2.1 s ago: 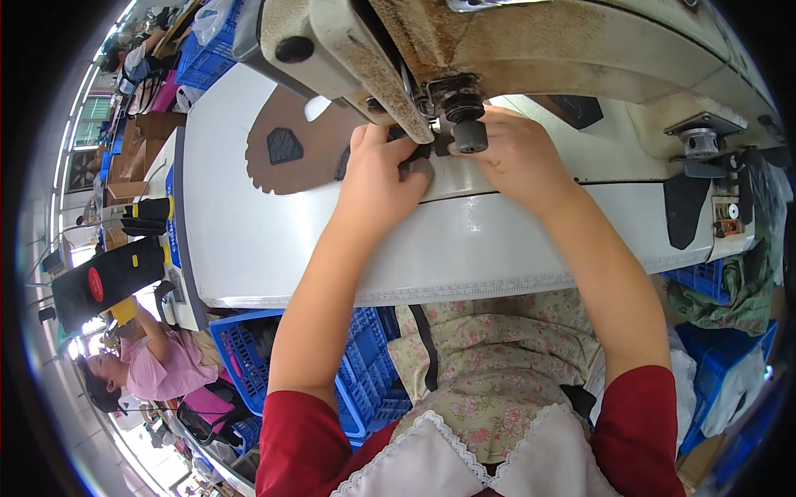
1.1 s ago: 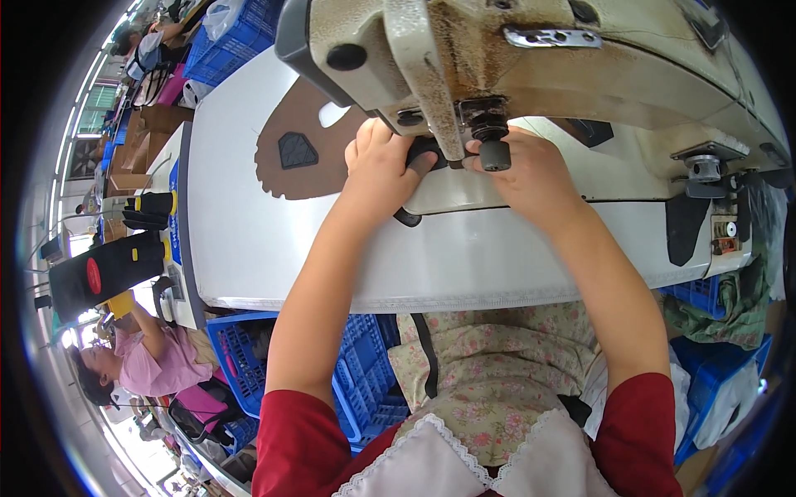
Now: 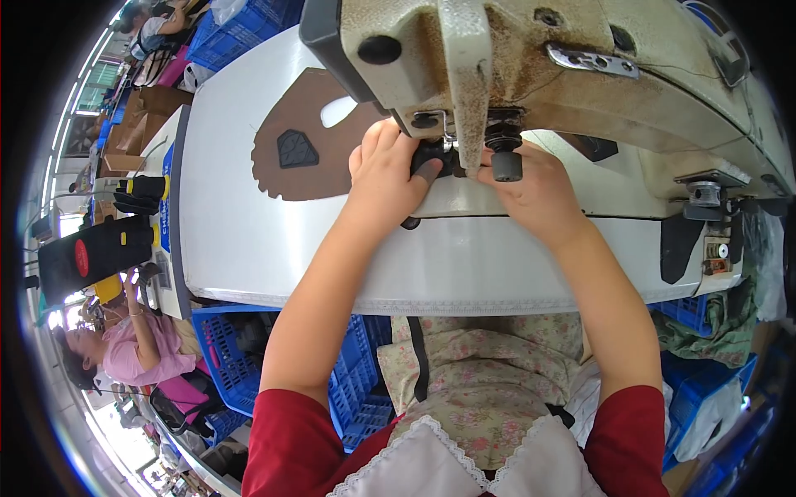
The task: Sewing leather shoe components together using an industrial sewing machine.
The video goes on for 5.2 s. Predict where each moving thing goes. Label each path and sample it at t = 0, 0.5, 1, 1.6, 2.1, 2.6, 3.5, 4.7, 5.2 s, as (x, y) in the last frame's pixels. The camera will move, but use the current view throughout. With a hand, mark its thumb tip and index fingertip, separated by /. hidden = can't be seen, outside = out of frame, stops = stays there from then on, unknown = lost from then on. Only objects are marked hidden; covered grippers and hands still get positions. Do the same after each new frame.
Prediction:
left hand: (431, 172)/(426, 136) (430, 171)/(424, 137) (432, 171)/(426, 139) (437, 168)/(428, 129) (441, 162)/(430, 123) (442, 161)/(433, 132) (448, 157)/(432, 126) (439, 157)/(429, 124) (440, 147)/(429, 126)
right hand: (493, 178)/(489, 181) (493, 177)/(494, 181) (496, 178)/(494, 179) (502, 173)/(500, 176) (500, 174)/(499, 175) (498, 174)/(485, 166) (501, 164)/(479, 155) (503, 170)/(493, 165) (503, 165)/(499, 162)

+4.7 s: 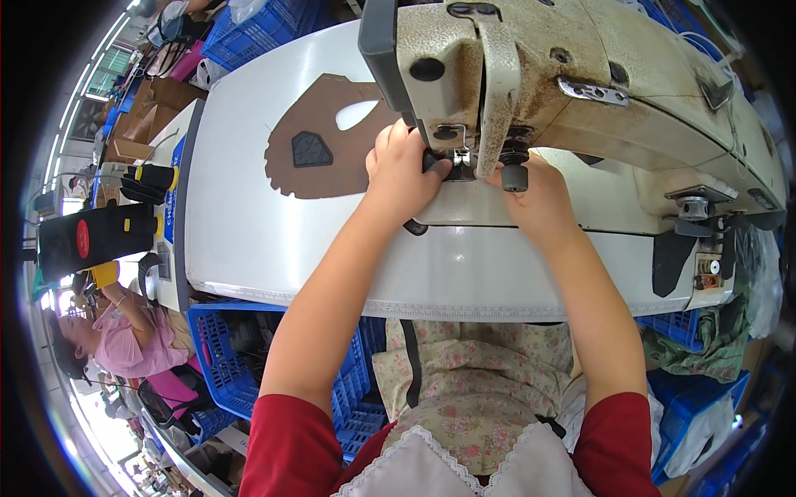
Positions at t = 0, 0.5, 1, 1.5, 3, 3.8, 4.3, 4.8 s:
brown leather shoe upper with dark patches: (350, 144) (348, 142) (349, 135) (349, 130) (352, 127) (345, 126) (318, 139) (317, 136)
left hand: (443, 169)/(435, 138) (445, 160)/(436, 139) (441, 154)/(441, 137) (444, 147)/(437, 120) (439, 154)/(437, 130) (434, 152)/(432, 132) (406, 162)/(442, 129) (428, 137)/(452, 125)
right hand: (503, 184)/(494, 178) (504, 179)/(500, 176) (500, 174)/(502, 177) (497, 169)/(491, 169) (499, 168)/(507, 175) (495, 177)/(484, 163) (701, 285)/(700, 269) (705, 281)/(705, 271)

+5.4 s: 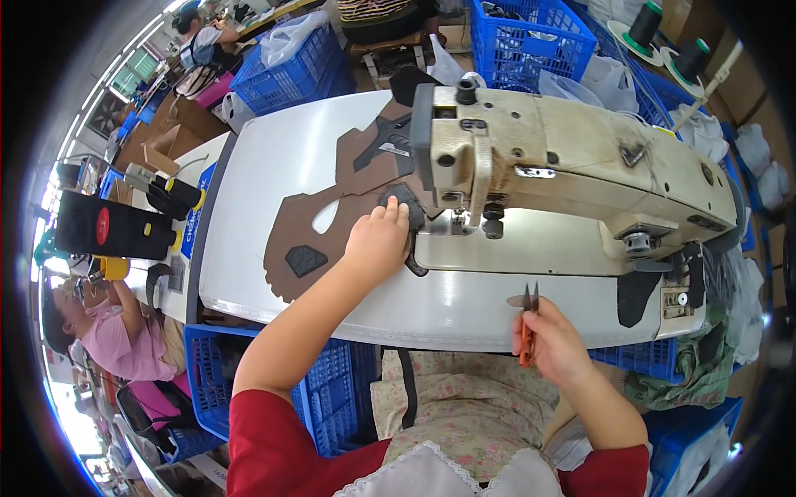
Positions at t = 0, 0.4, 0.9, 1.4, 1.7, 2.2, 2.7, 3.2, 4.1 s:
orange thread snips: (527, 328) (554, 265) (563, 266) stops
left hand: (395, 246)/(400, 205) (409, 242)/(406, 204) (432, 288)/(431, 253) (431, 292)/(431, 254) (432, 293)/(431, 254) (433, 293)/(431, 254) (433, 293)/(431, 254) (433, 290)/(432, 252) (465, 390)/(476, 369)
right hand: (530, 314)/(514, 305) (553, 274)/(546, 249) (452, 333)/(450, 320) (442, 318)/(438, 306) (441, 313)/(436, 302) (439, 314)/(433, 303) (437, 315)/(430, 304) (425, 313)/(417, 302) (483, 413)/(484, 362)

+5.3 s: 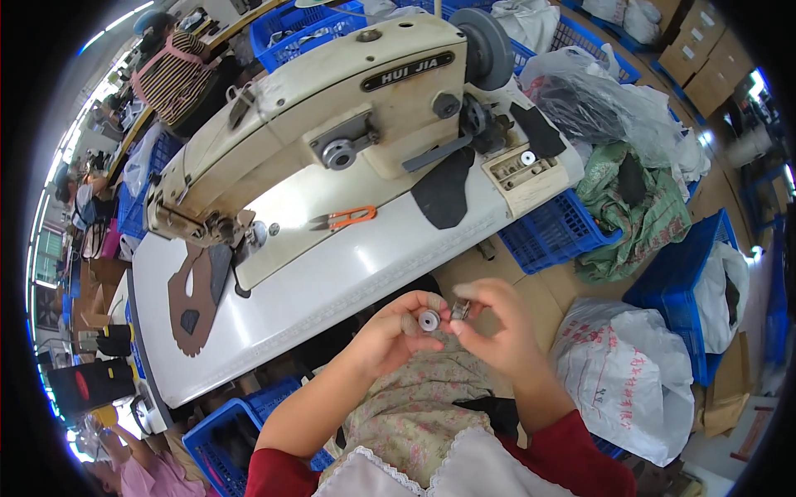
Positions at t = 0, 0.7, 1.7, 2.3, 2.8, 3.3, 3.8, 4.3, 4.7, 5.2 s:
metal bobbin case: (459, 311) (406, 257) (401, 270) (418, 278) (368, 316) (315, 349) (319, 324) (275, 322) (340, 332) (343, 324)
empty silver bobbin: (428, 321) (404, 275) (397, 285) hidden hidden hidden hidden hidden hidden hidden
bobbin wound with black thread: (527, 158) (529, 159) (529, 162) (452, 249) (463, 255) (453, 306) (424, 338) (431, 310) (367, 338) (357, 338)
left hand: (426, 321)/(444, 310) (385, 245)/(415, 245) (382, 262)/(411, 262) (397, 272)/(437, 263) (332, 308)/(395, 306) (276, 341)/(344, 346) (290, 313)/(332, 320) (252, 317)/(282, 312) (314, 326)/(359, 309) (317, 317)/(358, 305)
right hand: (453, 329)/(456, 296) (529, 167)/(543, 159) (519, 169)/(533, 154) (464, 248)/(464, 212) (475, 247)/(452, 226) (477, 299)/(454, 251) (447, 338)/(437, 283) (459, 322)/(458, 255) (371, 352)/(368, 330) (362, 351)/(361, 321)

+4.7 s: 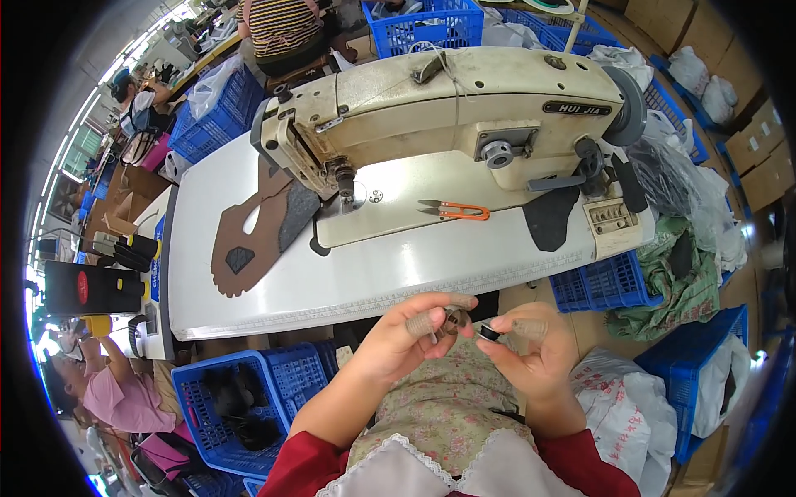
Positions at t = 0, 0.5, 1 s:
bobbin wound with black thread: (489, 332) (475, 330) (467, 335)
left hand: (436, 308)/(471, 302) (440, 300)/(469, 298) (456, 321)/(456, 311)
right hand: (479, 345)/(493, 324) (469, 343)/(485, 315) (459, 352)/(475, 313)

